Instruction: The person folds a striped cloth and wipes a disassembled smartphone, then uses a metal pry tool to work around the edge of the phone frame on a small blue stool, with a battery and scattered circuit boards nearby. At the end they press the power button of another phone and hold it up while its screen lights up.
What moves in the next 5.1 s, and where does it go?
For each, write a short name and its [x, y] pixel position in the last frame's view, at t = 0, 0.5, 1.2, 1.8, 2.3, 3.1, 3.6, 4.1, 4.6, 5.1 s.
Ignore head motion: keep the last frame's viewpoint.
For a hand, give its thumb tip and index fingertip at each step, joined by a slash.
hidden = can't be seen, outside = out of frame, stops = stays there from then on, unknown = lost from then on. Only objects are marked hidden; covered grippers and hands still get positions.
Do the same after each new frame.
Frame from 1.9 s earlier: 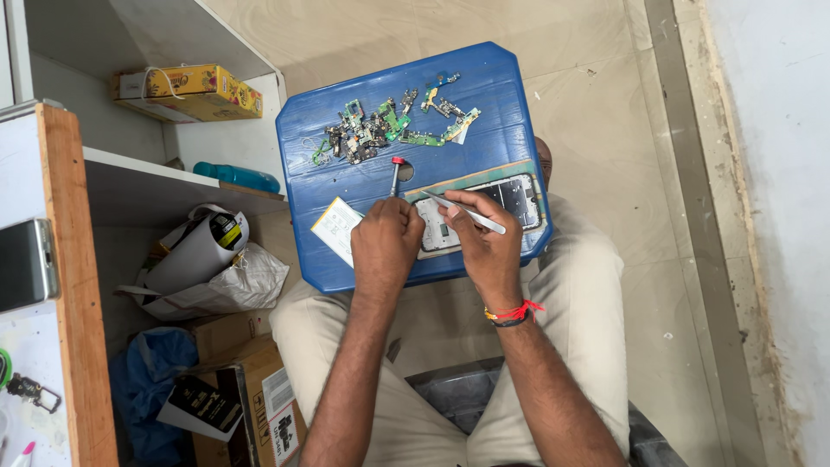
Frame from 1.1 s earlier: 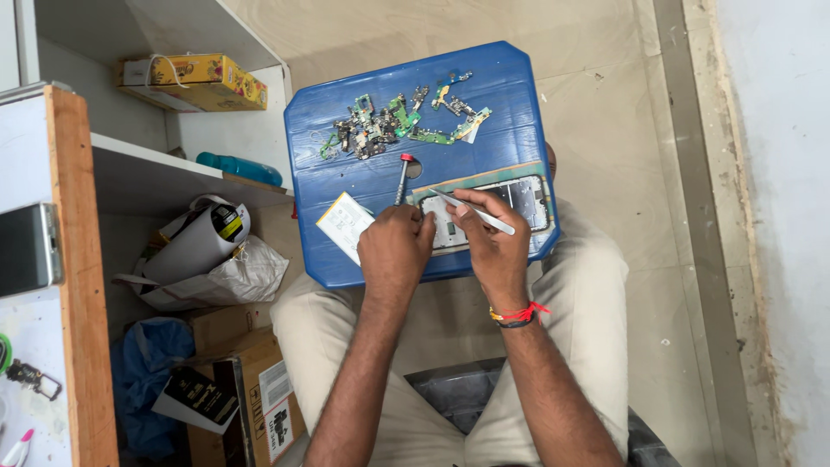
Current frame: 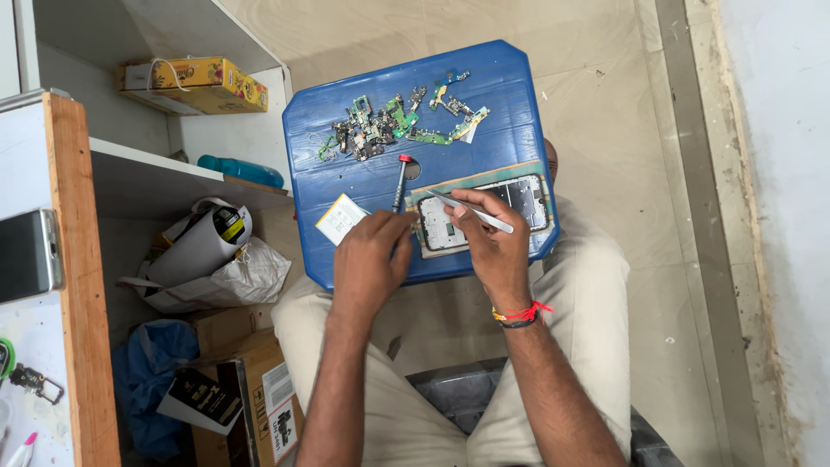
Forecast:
metal tweezers: [473, 213] [471, 222] [449, 233] [455, 227] [448, 235] [446, 231] [463, 237] [444, 231] [456, 237] [473, 233]
left hand: [408, 234]/[413, 214] [437, 262]/[409, 194] [433, 261]/[405, 198] [431, 260]/[402, 202] [430, 260]/[405, 203] [431, 261]/[403, 202] [422, 253]/[397, 201] [415, 236]/[406, 210] [413, 237]/[401, 207] [405, 246]/[396, 238]
right hand: [459, 206]/[454, 193] [445, 216]/[446, 205] [436, 230]/[427, 212] [437, 225]/[433, 207] [430, 227]/[426, 214] [428, 226]/[421, 210] [444, 228]/[437, 213] [427, 225]/[419, 209] [437, 231]/[430, 217] [454, 235]/[453, 228]

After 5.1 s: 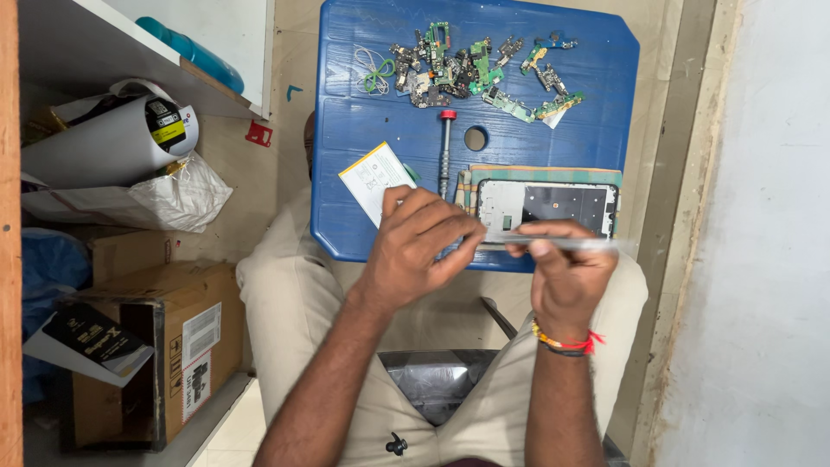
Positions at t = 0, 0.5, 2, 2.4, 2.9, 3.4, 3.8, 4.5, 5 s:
metal tweezers: [560, 243] [563, 235] [532, 241] [528, 242] [537, 247] [534, 248] [533, 239] [530, 229] [525, 206]
left hand: [475, 238]/[475, 227] [469, 253]/[458, 207] [482, 250]/[474, 174] [481, 252]/[475, 175] [480, 253]/[475, 176] [478, 254]/[475, 177] [480, 253]/[476, 177] [479, 258]/[475, 173] [483, 252]/[474, 173]
right hand: [536, 239]/[531, 229] [533, 229]/[536, 215] [510, 233]/[503, 218] [509, 213]/[495, 203] [511, 215]/[492, 219] [506, 214]/[487, 220] [504, 205]/[488, 211] [490, 214]/[483, 231] [491, 211]/[485, 220]

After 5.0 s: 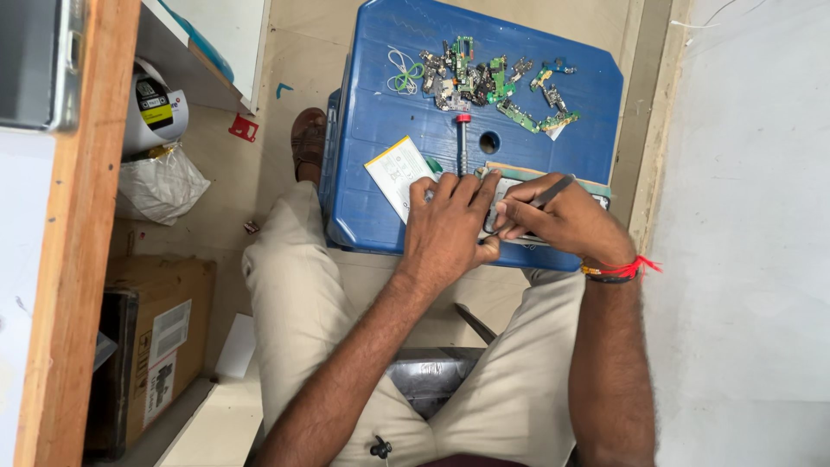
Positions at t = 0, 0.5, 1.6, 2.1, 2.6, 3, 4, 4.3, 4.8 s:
metal tweezers: [536, 204] [557, 208] [552, 215] stops
right hand: [505, 206]/[497, 215] [521, 209]/[513, 209] [518, 206]/[515, 200] [518, 209]/[522, 197] [515, 213]/[523, 205] stops

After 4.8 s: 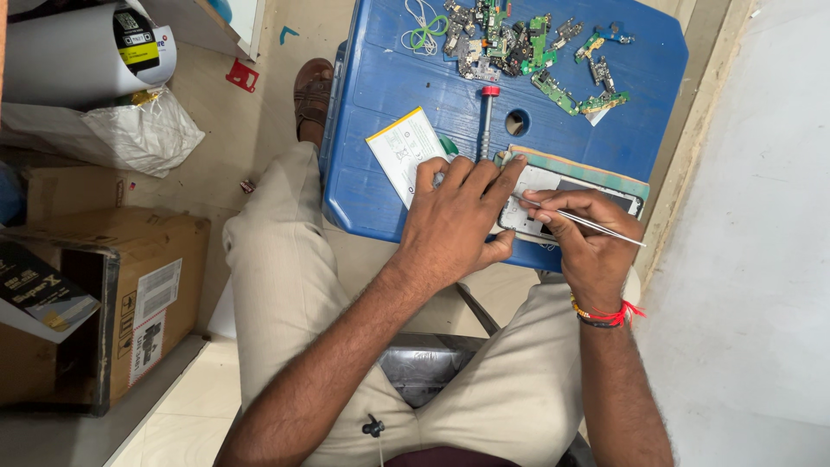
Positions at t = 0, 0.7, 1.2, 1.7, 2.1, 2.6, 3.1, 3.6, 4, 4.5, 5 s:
metal tweezers: [580, 221] [579, 220] [579, 221] [581, 223] [593, 202] [636, 210] [653, 215] [650, 213] [648, 210] [642, 206] [649, 208]
left hand: [508, 238]/[517, 156] [509, 237]/[516, 157] [506, 239]/[515, 157] [507, 240]/[517, 157] [514, 242]/[524, 182] [533, 222]/[522, 224] [539, 210]/[534, 205] [542, 233]/[531, 229] [532, 221]/[542, 212] [518, 219]/[525, 220] [483, 246]/[513, 247]
right hand: [540, 207]/[544, 203] [540, 208]/[541, 202] [539, 212]/[539, 206] [536, 215]/[536, 212] [556, 200]/[557, 197] [608, 199]/[600, 198] [630, 201]/[618, 197] [630, 198]/[617, 193] [629, 196]/[617, 190] [625, 194]/[610, 186] [630, 196]/[619, 190]

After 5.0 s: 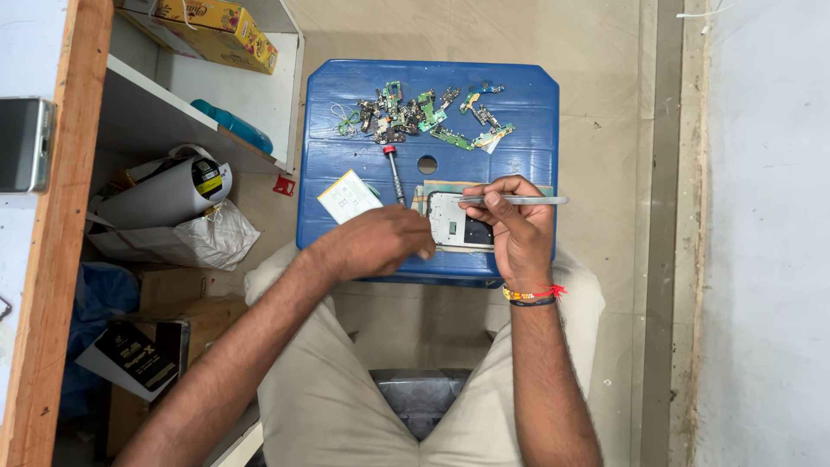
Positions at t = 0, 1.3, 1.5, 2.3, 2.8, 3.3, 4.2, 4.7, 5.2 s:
metal tweezers: [514, 200] [516, 199] [515, 199] [516, 199] [522, 201] [522, 244] [530, 243] [529, 244] [505, 247]
left hand: [403, 256]/[425, 252] [410, 245]/[409, 239] [418, 302]/[427, 291] [414, 240]/[438, 228] [448, 259]/[424, 187] [441, 254]/[434, 185] [440, 254]/[421, 188] stops
right hand: [491, 193]/[489, 191] [491, 192]/[489, 190] [492, 193]/[489, 191] [492, 193]/[490, 190] [492, 198]/[507, 180] [502, 248]/[511, 240] [514, 239]/[517, 247] [515, 239]/[518, 249] [486, 238]/[488, 245]

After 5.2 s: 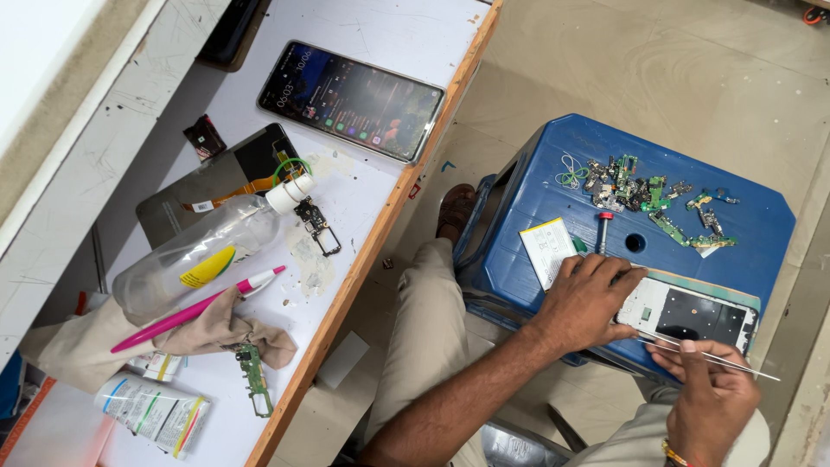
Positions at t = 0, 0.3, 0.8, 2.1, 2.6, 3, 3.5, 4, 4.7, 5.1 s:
metal tweezers: [709, 358] [701, 351] [706, 356] hidden [402, 14] [351, 71] [379, 60] hidden hidden hidden
black smartphone in clear case: [350, 100] [350, 100] [350, 100] [350, 100] [350, 100] [345, 94] [369, 64] [364, 18] [250, 239] [210, 206]
left hand: [633, 336]/[643, 271] [633, 337]/[643, 271] [634, 341]/[639, 276] [653, 318]/[656, 267] [647, 335]/[638, 278] [673, 329]/[657, 249] [658, 325]/[655, 263] [649, 347]/[648, 267] [653, 370]/[653, 279] [663, 373]/[661, 281]
right hand: [688, 340]/[685, 347] [683, 338]/[679, 344] [686, 342]/[683, 348] [477, 151]/[412, 115] [434, 61]/[378, 8] [351, 166]/[394, 68] [372, 143]/[402, 37] [303, 111]/[383, 15] [188, 352]/[253, 245] [192, 316]/[246, 205]

